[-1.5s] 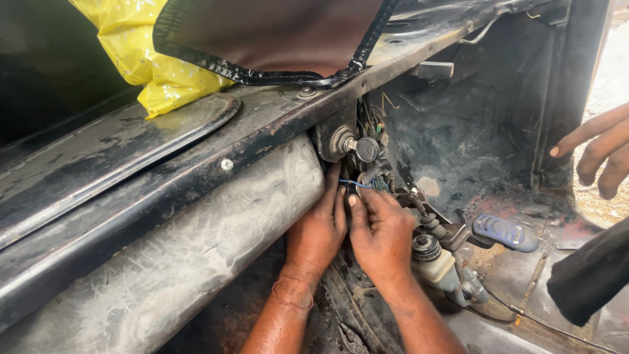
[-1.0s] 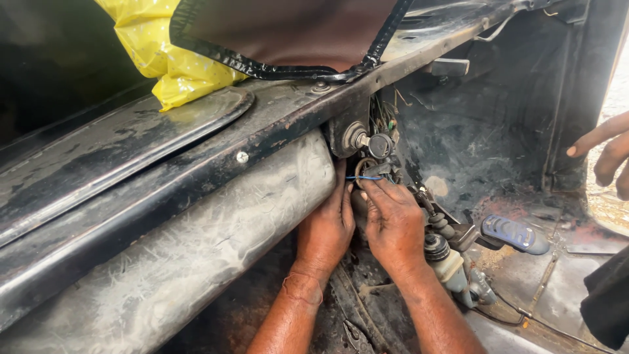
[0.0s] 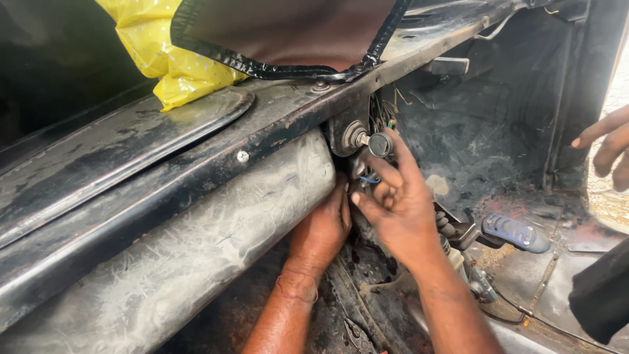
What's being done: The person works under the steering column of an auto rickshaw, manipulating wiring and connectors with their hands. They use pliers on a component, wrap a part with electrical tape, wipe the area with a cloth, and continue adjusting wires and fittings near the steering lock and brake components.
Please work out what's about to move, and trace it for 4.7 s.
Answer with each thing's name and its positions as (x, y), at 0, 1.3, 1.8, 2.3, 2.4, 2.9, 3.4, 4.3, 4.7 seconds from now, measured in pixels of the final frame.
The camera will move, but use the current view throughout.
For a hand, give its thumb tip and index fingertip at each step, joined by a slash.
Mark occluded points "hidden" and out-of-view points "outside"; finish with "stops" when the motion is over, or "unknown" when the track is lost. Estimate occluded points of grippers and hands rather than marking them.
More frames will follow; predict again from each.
black electrical tape roll: (360, 167) (356, 201) (365, 203) (367, 174) (357, 203) (363, 172) (361, 169) (359, 215) (356, 213)
left hand: (344, 193)/(342, 174) (341, 195)/(344, 174) (346, 192)/(347, 178) (347, 191)/(346, 177) (346, 191)/(346, 177) (348, 193)/(345, 179) (350, 187)/(342, 180) (353, 193)/(350, 184) (349, 192)/(351, 186)
right hand: (357, 198)/(389, 132) (356, 217)/(373, 211) (360, 214)/(370, 186) (351, 213)/(368, 178) (355, 208)/(359, 190) (360, 210)/(368, 171) (349, 227)/(373, 179) (361, 206)/(366, 199) (357, 203)/(361, 207)

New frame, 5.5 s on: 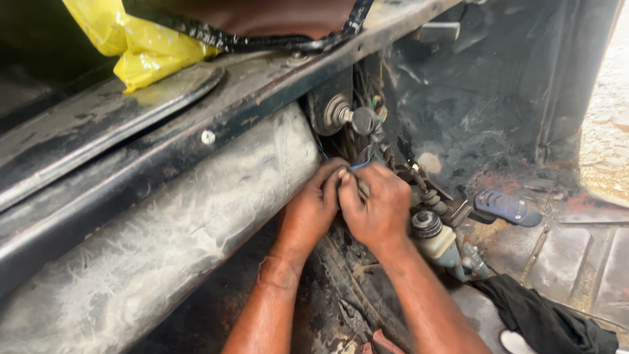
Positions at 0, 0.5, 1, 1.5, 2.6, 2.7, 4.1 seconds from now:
left hand: (341, 173)/(345, 164) (363, 173)/(360, 157) (346, 184)/(324, 160) (287, 167)/(279, 159) (306, 149)/(307, 143) (301, 151)/(304, 148) (295, 147)/(301, 148)
right hand: (347, 172)/(348, 172) (413, 262)/(400, 260) (335, 291)/(352, 292) (362, 301)/(365, 304) (348, 301)/(351, 301) (349, 299)/(352, 302) (350, 301)/(355, 307)

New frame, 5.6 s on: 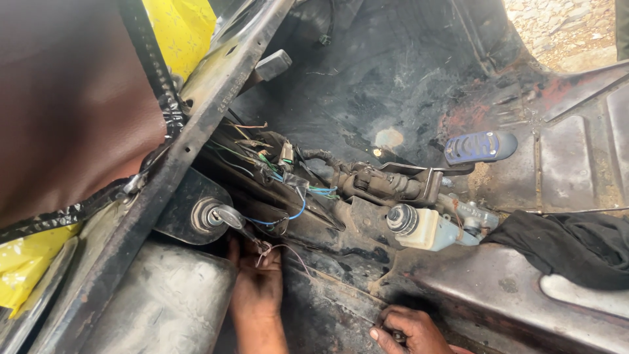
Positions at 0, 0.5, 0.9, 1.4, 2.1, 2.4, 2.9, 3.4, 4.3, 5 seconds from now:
black electrical tape roll: (397, 336) (395, 336) (382, 286) (396, 272) (407, 265) (407, 267) (265, 290) (262, 235) (270, 230) (284, 257)
left hand: (231, 241)/(239, 229) (226, 238)/(234, 230) (245, 246)/(259, 244) (384, 288)/(381, 262) (375, 275)/(367, 267) (294, 272)/(302, 271) (233, 255)/(241, 245) (231, 245)/(243, 242) (232, 242)/(247, 242) (232, 247)/(242, 245)
right hand: (375, 333)/(380, 333) (372, 333)/(381, 335) (393, 302)/(384, 300) (405, 299)/(401, 279) (421, 293)/(417, 275) (429, 288)/(422, 270) (292, 306)/(281, 290) (275, 233)/(263, 228) (279, 223)/(270, 229) (300, 266)/(291, 261)

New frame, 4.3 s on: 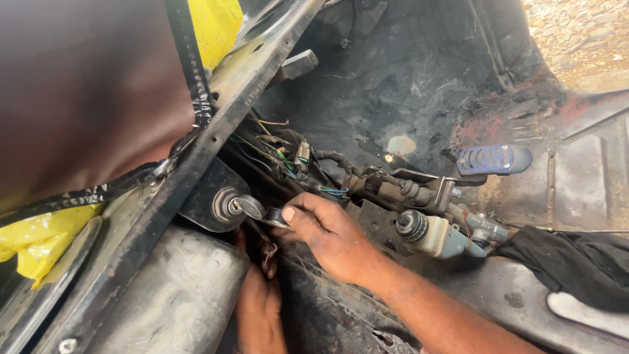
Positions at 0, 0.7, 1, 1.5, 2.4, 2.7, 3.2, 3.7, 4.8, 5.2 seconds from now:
black electrical tape roll: (278, 217) (292, 245) (329, 254) (376, 258) (383, 251) (348, 242) (307, 265) (382, 260) hidden hidden
left hand: (237, 228)/(253, 230) (238, 234)/(248, 233) (251, 244)/(265, 250) (388, 287)/(377, 263) (376, 260)/(365, 240) (335, 245)/(325, 226) (299, 251)/(306, 237) (380, 257)/(383, 244) (453, 312)/(453, 296) (278, 248)/(283, 249)
right hand: (289, 211)/(278, 217) (307, 255)/(297, 249) (343, 268)/(332, 255) (396, 280)/(383, 267) (431, 245)/(421, 242) (428, 247)/(414, 243) (413, 261)/(404, 258) (423, 278)/(407, 260) (462, 320)/(446, 306) (285, 261)/(286, 253)

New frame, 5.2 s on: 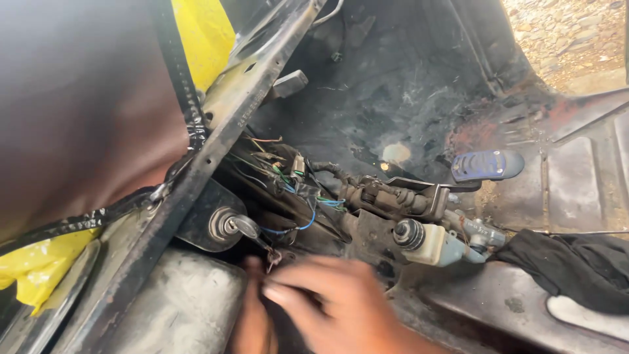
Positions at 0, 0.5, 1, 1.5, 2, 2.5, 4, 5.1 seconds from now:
left hand: (276, 269)/(281, 270) (249, 248)/(256, 238) (234, 248)/(243, 244) (235, 248)/(243, 239) (234, 246)/(248, 246) (229, 247)/(241, 238) (234, 251)/(246, 244) (232, 246)/(245, 232)
right hand: (279, 291)/(280, 282) (255, 239)/(256, 229) (264, 232)/(257, 225) (264, 227)/(257, 220) (263, 237)/(258, 226) (259, 233)/(253, 220) (266, 234)/(242, 224) (265, 238)/(245, 224)

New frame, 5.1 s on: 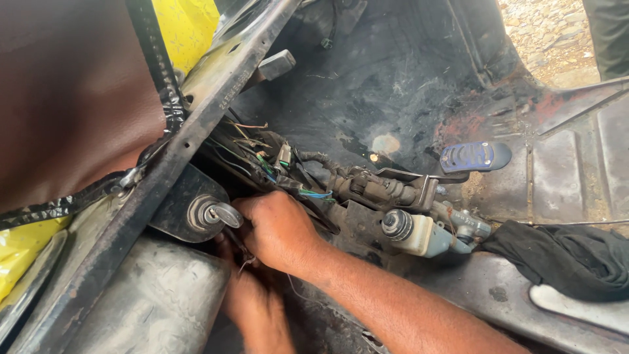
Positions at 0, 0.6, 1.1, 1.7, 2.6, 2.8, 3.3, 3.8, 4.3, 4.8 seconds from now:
left hand: (215, 239)/(229, 224) (233, 244)/(228, 230) (237, 244)/(236, 237) (217, 236)/(227, 227) (216, 238)/(231, 238) (213, 238)/(230, 239) (216, 243)/(226, 239) (217, 239)/(230, 244) (227, 236)/(234, 232) (222, 236)/(233, 232)
right hand: (250, 231)/(228, 215) (251, 233)/(238, 231) (253, 225)/(229, 218) (250, 228)/(230, 217) (247, 230)/(241, 226) (242, 233)/(233, 225) (246, 236)/(245, 228) (251, 239)/(247, 232) (241, 232)/(245, 234) (249, 223)/(244, 223)

